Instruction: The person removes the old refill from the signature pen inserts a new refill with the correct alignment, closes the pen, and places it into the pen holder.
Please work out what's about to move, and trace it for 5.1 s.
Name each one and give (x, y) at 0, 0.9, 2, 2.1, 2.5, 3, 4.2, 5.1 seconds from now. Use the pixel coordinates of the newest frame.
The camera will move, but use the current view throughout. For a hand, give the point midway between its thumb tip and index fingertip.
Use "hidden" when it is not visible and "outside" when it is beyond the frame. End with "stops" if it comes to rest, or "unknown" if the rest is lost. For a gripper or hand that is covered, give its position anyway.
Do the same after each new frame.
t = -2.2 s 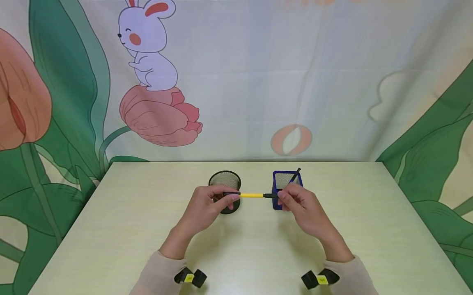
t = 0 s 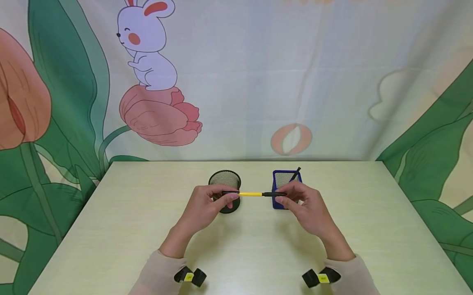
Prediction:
black pen tip section: (273, 194) (274, 195) (275, 194) (275, 194) (275, 194) (276, 194) (283, 190) (287, 188)
right hand: (267, 191) (265, 189) (267, 191) (267, 191) (267, 191) (268, 190) (275, 185) (279, 184)

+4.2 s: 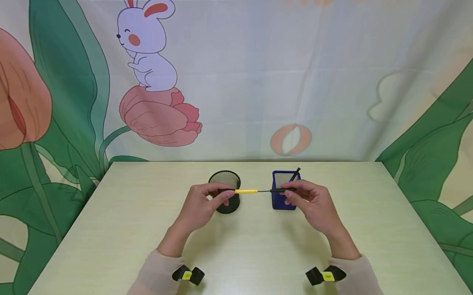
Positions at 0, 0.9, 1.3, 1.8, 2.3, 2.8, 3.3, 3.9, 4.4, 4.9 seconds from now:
black pen tip section: (282, 190) (287, 189) (289, 188) (290, 187) (291, 187) (294, 186) (297, 185) (300, 184) stops
thin pen refill: (266, 191) (269, 190) (270, 188) (271, 188) (271, 188) (272, 188) (274, 187) (277, 186) stops
right hand: (274, 186) (278, 185) (280, 184) (281, 183) (282, 183) (284, 181) (286, 181) stops

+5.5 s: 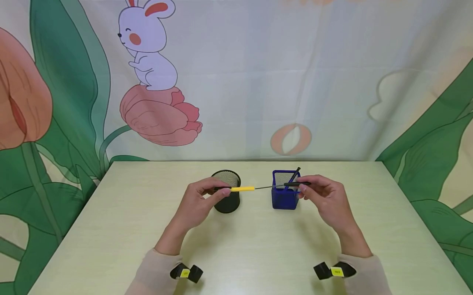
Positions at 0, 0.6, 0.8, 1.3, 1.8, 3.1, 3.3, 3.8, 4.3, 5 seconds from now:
yellow and black pen barrel: (236, 189) (245, 200) (246, 201) (249, 203) (249, 203) (249, 204) (249, 206) (251, 214) (250, 223) (249, 229)
black pen tip section: (297, 184) (291, 186) (290, 187) (287, 188) (286, 188) (297, 184) (295, 186) stops
thin pen refill: (275, 187) (269, 190) (268, 190) (264, 193) (263, 193) (264, 197) (264, 200) (264, 208) (262, 217) (260, 222)
left hand: (226, 186) (233, 194) (235, 195) (237, 197) (238, 197) (238, 198) (239, 200) (240, 206) (240, 213) (239, 218)
right hand: (286, 180) (281, 182) (281, 183) (278, 184) (277, 185) (286, 180) stops

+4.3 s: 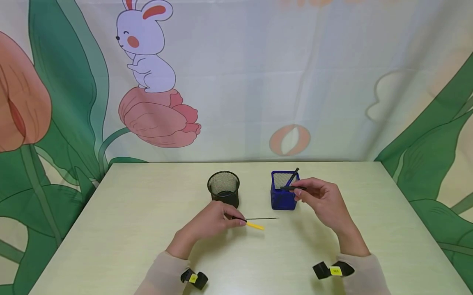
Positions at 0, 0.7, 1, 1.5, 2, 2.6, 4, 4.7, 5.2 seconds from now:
yellow and black pen barrel: (249, 225) (247, 230) (247, 231) (248, 231) (250, 222) (241, 208) stops
black pen tip section: (293, 188) (292, 188) (292, 188) (293, 188) (292, 189) (289, 195) (279, 213) (276, 222) (276, 227)
left hand: (239, 215) (238, 219) (238, 220) (239, 219) (239, 214) (231, 202) stops
right hand: (284, 184) (283, 184) (283, 184) (283, 184) (282, 186) (278, 192) (269, 208) (268, 215) (267, 219)

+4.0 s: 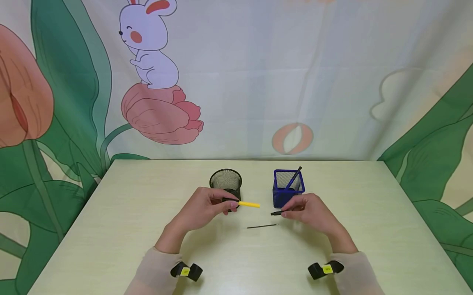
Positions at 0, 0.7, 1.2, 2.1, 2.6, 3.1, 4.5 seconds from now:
black pen tip section: (282, 212) (278, 221) (278, 225) stops
right hand: (272, 207) (269, 214) (269, 217) (270, 217) (271, 214) (271, 211) (258, 189)

